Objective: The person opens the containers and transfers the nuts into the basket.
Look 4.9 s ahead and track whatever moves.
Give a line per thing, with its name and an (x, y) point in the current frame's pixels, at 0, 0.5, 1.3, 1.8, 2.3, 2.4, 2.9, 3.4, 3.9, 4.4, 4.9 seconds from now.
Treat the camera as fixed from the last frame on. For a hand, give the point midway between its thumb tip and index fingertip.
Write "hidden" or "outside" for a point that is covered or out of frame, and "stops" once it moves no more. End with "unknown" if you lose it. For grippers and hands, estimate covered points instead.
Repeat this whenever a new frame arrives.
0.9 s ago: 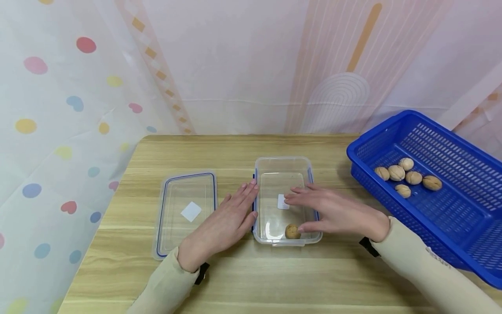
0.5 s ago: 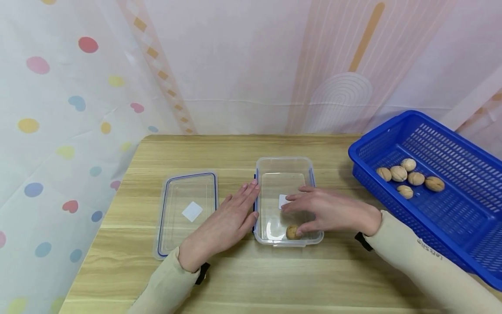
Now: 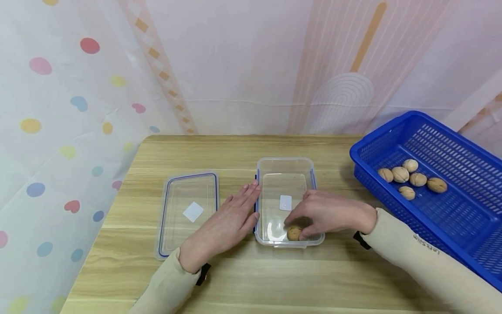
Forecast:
brown walnut: (294, 233) (294, 233) (290, 222) (296, 218) (307, 212) (311, 212) (334, 214) (365, 217) (406, 217) (442, 211) (465, 187)
right hand: (281, 231) (282, 234) (279, 223) (284, 217) (296, 211) (299, 212) (324, 215) (354, 217) (395, 219) (428, 207) (452, 178)

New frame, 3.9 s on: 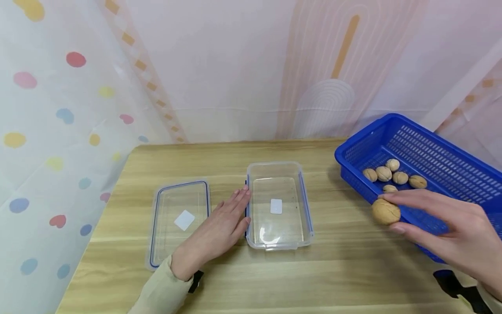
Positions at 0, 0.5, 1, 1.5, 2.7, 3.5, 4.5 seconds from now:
brown walnut: (386, 211) (419, 204) (440, 182) (439, 158) (406, 152) (398, 162) (396, 169)
right hand: (377, 214) (407, 202) (428, 174) (424, 153) (393, 150) (384, 159) (390, 159)

